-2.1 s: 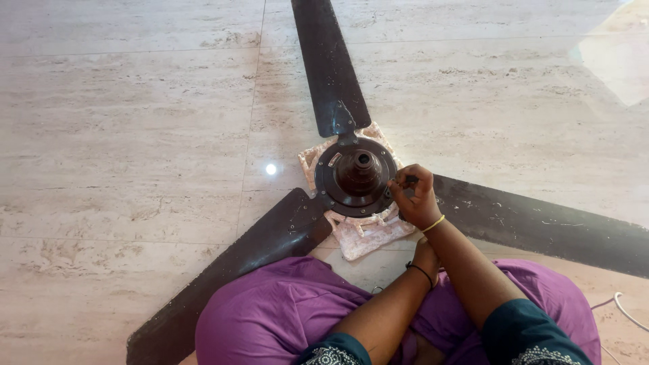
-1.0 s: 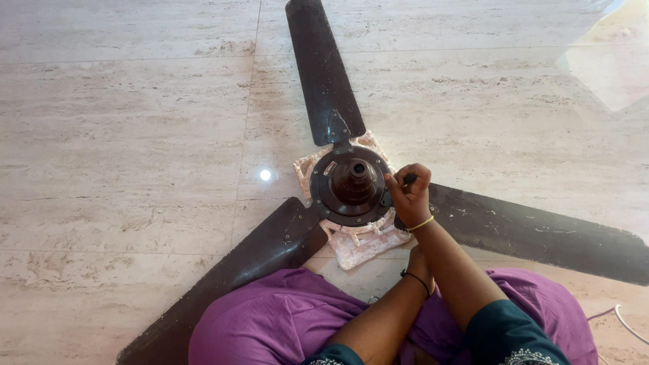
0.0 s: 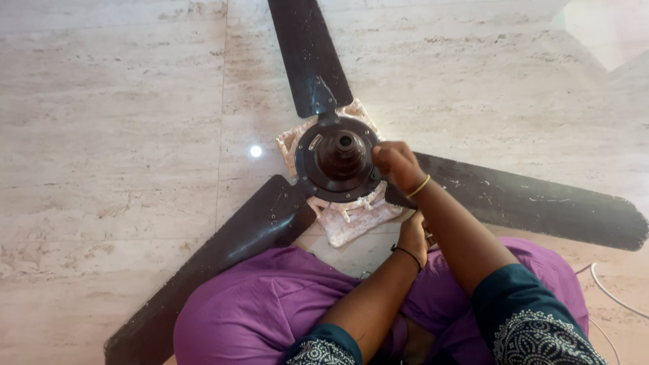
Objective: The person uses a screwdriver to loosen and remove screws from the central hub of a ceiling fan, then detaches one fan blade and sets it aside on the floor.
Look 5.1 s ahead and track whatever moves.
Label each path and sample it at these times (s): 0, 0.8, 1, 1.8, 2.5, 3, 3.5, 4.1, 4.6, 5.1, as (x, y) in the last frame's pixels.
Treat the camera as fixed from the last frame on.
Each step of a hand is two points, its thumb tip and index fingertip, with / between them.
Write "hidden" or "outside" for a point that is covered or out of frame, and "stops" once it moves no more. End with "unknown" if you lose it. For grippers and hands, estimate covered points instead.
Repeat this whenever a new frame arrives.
black-handled screwdriver: (388, 148) (383, 141) (375, 144) (382, 141) (382, 144) (382, 140) (380, 141) (386, 138) (432, 178) (432, 177)
dark fan blade: (517, 201) (510, 202) (504, 202) (494, 196) (491, 197) (488, 198) (489, 198) (505, 195) stops
left hand: (424, 207)/(435, 211) (416, 203)/(430, 217) (416, 203)/(428, 217) (419, 204)/(437, 214) (418, 202)/(436, 215) (416, 206)/(436, 218) (408, 199)/(430, 218) stops
right hand: (379, 150)/(390, 164) (381, 130)/(386, 127) (375, 143)/(369, 135) (385, 135)/(383, 124) (380, 138)/(380, 128) (386, 130)/(383, 116) (373, 143)/(377, 127) (390, 129)/(387, 113) (373, 164)/(376, 160) (379, 165)/(378, 149)

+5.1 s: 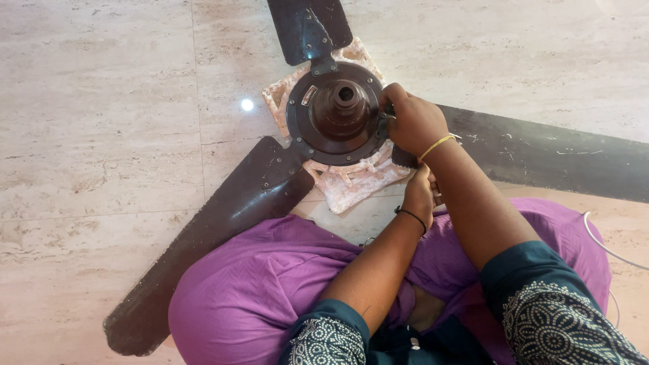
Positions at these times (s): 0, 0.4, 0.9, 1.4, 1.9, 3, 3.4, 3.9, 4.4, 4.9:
black-handled screwdriver: (450, 135) (450, 131) (453, 128) (389, 160) hidden (521, 284) (512, 277) (512, 284) (532, 272) (510, 244)
dark fan blade: (532, 152) (532, 151) (532, 152) (510, 148) (511, 149) (536, 182) (557, 187) (577, 183) (581, 156) (519, 109)
left hand: (420, 159)/(449, 171) (424, 161)/(444, 170) (423, 159)/(447, 169) (423, 154)/(450, 173) (423, 157)/(449, 176) (463, 193)/(468, 195) (464, 204)/(470, 203) (506, 242)/(545, 222) (502, 254)/(545, 234) (448, 172)/(449, 195)
right hand: (388, 121)/(388, 102) (385, 122)/(386, 105) (382, 117)/(386, 100) (344, 187)/(341, 187) (337, 193)/(339, 191) (510, 240)/(492, 246) (509, 232)/(478, 222) (589, 219)/(521, 201) (594, 180)/(532, 194) (496, 181)/(492, 166)

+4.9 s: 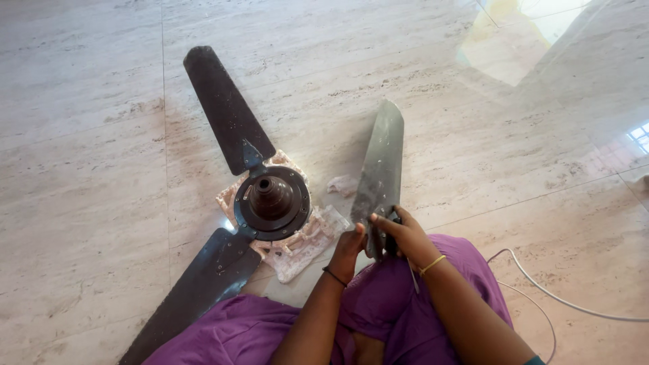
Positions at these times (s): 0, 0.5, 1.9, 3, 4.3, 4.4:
black-handled screwdriver: (409, 266) (415, 231) (438, 216) (443, 217) (365, 225) (347, 232)
dark fan blade: (380, 172) (377, 174) (392, 151) (397, 154) (388, 160) (388, 160)
left hand: (351, 222)/(368, 244) (342, 219)/(368, 214) (379, 241)/(382, 243) (375, 241)/(374, 247) (368, 242)/(372, 238) (342, 253)/(346, 253)
right hand: (376, 218)/(382, 213) (396, 228)/(395, 196) (428, 200)/(433, 185) (445, 191)/(439, 191) (354, 198)/(358, 197) (337, 207)/(341, 205)

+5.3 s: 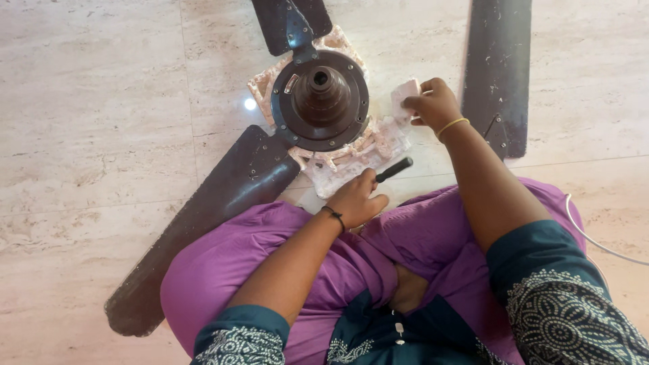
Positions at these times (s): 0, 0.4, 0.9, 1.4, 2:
black-handled screwdriver: (385, 174) (399, 185) (395, 176) (398, 177) (400, 172)
small white foam piece: (405, 98) (385, 88) (374, 100) stops
left hand: (383, 194)/(376, 185) (400, 189)/(395, 190) (401, 182)/(399, 176) (402, 182)/(399, 175) (412, 175)/(408, 184)
right hand: (405, 102)/(419, 90) (374, 94)/(399, 84) (378, 93)/(380, 95) (378, 93)/(377, 96) (410, 55)/(405, 67)

